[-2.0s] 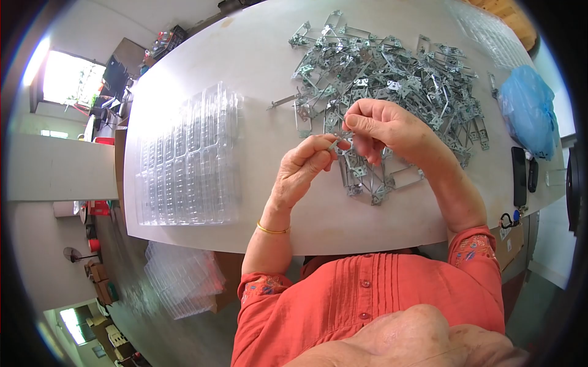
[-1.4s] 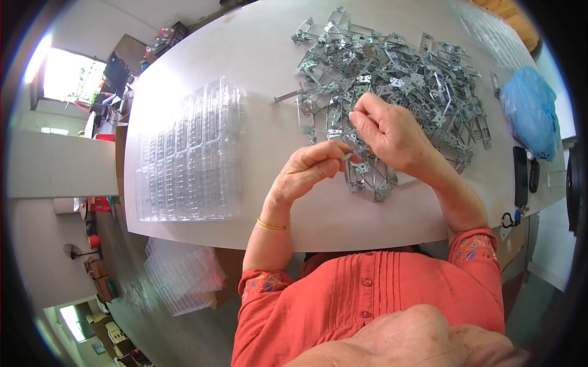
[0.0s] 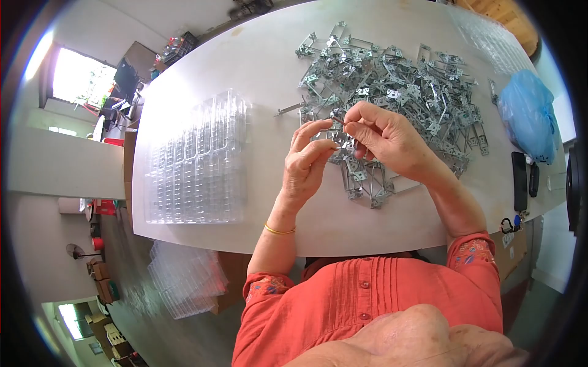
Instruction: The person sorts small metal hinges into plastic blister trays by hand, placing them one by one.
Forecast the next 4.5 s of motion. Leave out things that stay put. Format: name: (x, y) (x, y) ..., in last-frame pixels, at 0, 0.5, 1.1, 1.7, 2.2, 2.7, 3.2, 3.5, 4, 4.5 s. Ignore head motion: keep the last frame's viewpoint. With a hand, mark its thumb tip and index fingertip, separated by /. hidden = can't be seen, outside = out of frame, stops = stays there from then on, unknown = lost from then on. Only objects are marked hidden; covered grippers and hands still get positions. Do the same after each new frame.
small silver metal hinge bracket: (336, 136) (316, 126) (294, 168) (328, 191) (328, 195) (332, 191) (326, 201) (318, 200) (317, 200) (333, 202)
thin metal pin tool: (337, 120) (338, 132) (318, 189) (345, 163) (352, 177) (346, 177) (348, 151) (337, 167) (335, 171) (334, 179)
left hand: (330, 148)/(333, 145) (306, 138)/(314, 127) (278, 159)/(302, 146) (316, 175)/(340, 158) (325, 189)/(337, 170) (343, 196)/(338, 182) (320, 190)/(335, 176) (305, 193)/(326, 175) (315, 198)/(322, 178) (342, 211)/(334, 187)
right hand: (349, 127)/(350, 132) (348, 139)/(350, 134) (338, 201)/(340, 193) (364, 169)/(371, 165) (371, 185)/(357, 167) (364, 188)/(355, 187) (363, 159)/(361, 156) (353, 171)/(353, 168) (351, 170)/(349, 166) (342, 175)/(341, 184)

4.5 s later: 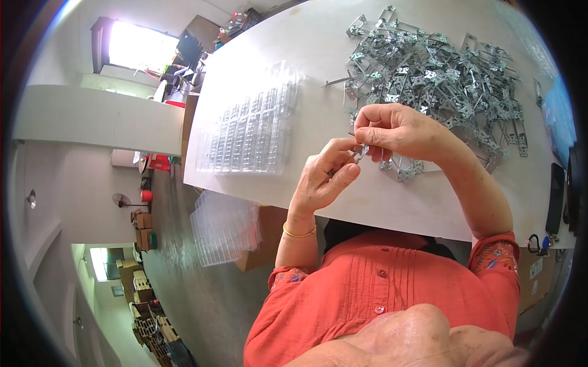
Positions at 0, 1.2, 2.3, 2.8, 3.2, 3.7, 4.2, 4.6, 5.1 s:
small silver metal hinge bracket: (351, 158) (338, 147) (360, 138) (349, 139) (345, 141) (219, 141) (203, 143) stops
thin metal pin tool: (352, 135) (347, 115) (350, 119) (348, 113) (342, 118) (322, 176) (308, 214) (305, 212) (303, 212)
left hand: (356, 165)/(356, 146) (321, 135)/(348, 132) (364, 159)/(348, 140) (322, 145)/(316, 130) (329, 161)/(329, 154) (211, 143)/(212, 140) (197, 149)/(197, 150) (201, 151)/(201, 151) (202, 134)/(203, 134)
right hand: (358, 131)/(359, 141) (359, 118)/(359, 119) (359, 122)/(362, 122) (358, 113)/(360, 117) (352, 117)/(353, 119) (320, 191)/(319, 188) (313, 214)/(312, 211) stops

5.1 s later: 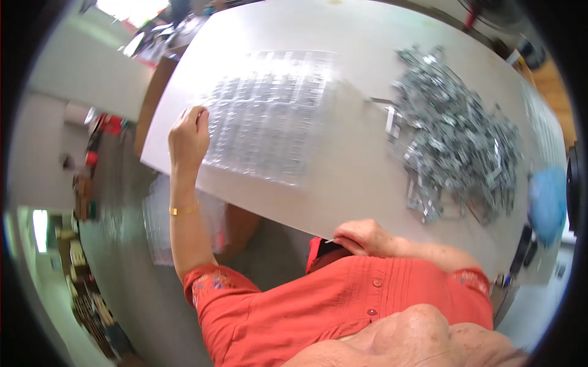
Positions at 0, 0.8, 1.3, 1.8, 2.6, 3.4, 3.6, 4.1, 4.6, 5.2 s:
small silver metal hinge bracket: (380, 101) (387, 102) (400, 90) (432, 162) (428, 164) (437, 163) (437, 164) (441, 178) (428, 159) (429, 163)
thin metal pin tool: (329, 241) (363, 255) (377, 241) (466, 165) (458, 153) hidden hidden hidden (449, 154) (456, 160)
left hand: (204, 111)/(204, 111) (384, 107)/(387, 100) (406, 98)/(398, 104) (437, 138)/(438, 159) (434, 144)/(432, 165) (440, 165)/(435, 167) (439, 170)/(435, 168) (444, 182)/(437, 177) (434, 146)/(431, 161) (438, 157)/(434, 163)
right hand: (339, 243)/(340, 238) (372, 257)/(371, 252) (385, 244)/(383, 242) (478, 167)/(475, 161) (461, 162)/(465, 158) (451, 168)/(458, 155) (452, 167)/(452, 156) (471, 159)/(472, 151) (456, 163)/(453, 159) (457, 164)/(454, 157)

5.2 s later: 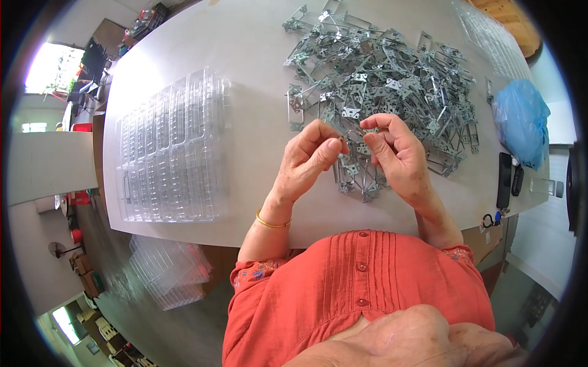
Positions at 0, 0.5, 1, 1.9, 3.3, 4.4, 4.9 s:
small silver metal hinge bracket: (339, 143) (358, 157) (340, 143) (340, 148) (335, 143) (326, 155) (336, 146)
thin metal pin tool: (366, 131) (360, 135) (355, 136) (356, 141) (348, 136) (361, 133) (353, 138)
left hand: (335, 140)/(337, 147) (359, 165)/(347, 162) (331, 136)/(339, 149) (329, 135)/(338, 142) (334, 144)/(349, 135) (326, 141)/(344, 139) (330, 145)/(339, 137)
right hand: (368, 137)/(364, 128) (370, 134)/(362, 141) (365, 145)/(363, 145) (368, 145)/(367, 142) (358, 149)/(358, 141) (374, 141)/(369, 139) (362, 145)/(359, 138)

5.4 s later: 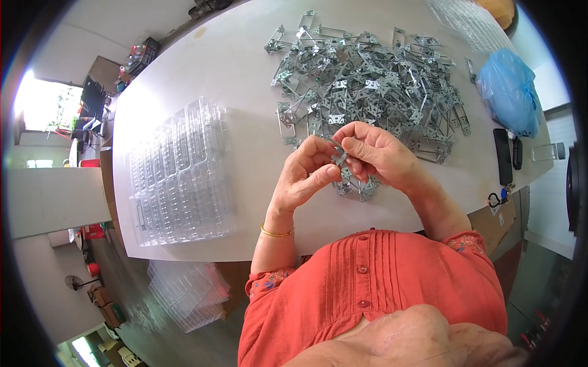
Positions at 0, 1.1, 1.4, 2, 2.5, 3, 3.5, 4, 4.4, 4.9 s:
small silver metal hinge bracket: (338, 160) (311, 161) (328, 153) (328, 158) (331, 141) (309, 143) (308, 153) (311, 157) (323, 151) (324, 157)
thin metal pin tool: (336, 143) (330, 146) (337, 145) (332, 161) (353, 123) (329, 145) (330, 144) (329, 145) (334, 142) (340, 138)
left hand: (337, 168)/(333, 157) (314, 146)/(319, 144) (329, 152)/(326, 147) (330, 152)/(329, 150) (286, 154)/(310, 132) (299, 162)/(305, 123) (302, 154)/(322, 132) (317, 153)/(325, 137) (328, 159)/(325, 143) (340, 164)/(338, 150)
right hand: (344, 138)/(337, 144) (342, 157)/(344, 158) (348, 155)/(352, 155) (346, 162)/(347, 162) (361, 124)/(354, 128) (339, 144)/(336, 150) (342, 152)/(342, 154) (343, 152)/(343, 148) (346, 160)/(338, 143) (348, 153)/(345, 148)

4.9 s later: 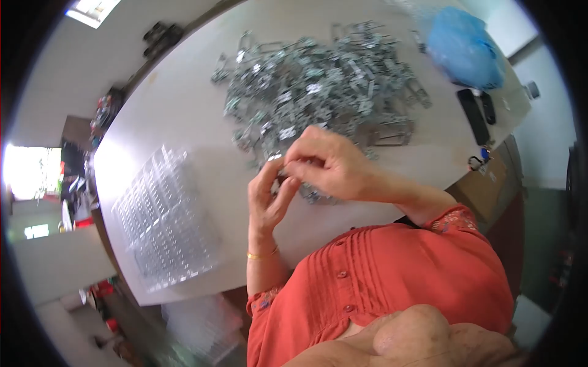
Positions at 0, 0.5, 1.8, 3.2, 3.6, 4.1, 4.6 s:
small silver metal hinge bracket: (278, 174) (265, 178) (291, 180) (285, 160) (285, 158) (257, 158) (251, 167)
thin metal pin tool: (282, 155) (286, 150) (285, 154) (290, 154) (285, 171) (279, 192) (274, 212)
left hand: (295, 177)/(291, 164) (255, 166)/(277, 160) (305, 184)/(293, 171) (295, 170)/(279, 155) (289, 166)/(269, 150) (246, 162)/(250, 148) (237, 163)/(239, 147)
right hand: (294, 167)/(291, 163) (295, 153)/(296, 156) (290, 154)/(293, 158) (298, 154)/(296, 158) (294, 166)/(292, 162) (292, 174)/(285, 166) (287, 204)/(282, 200)

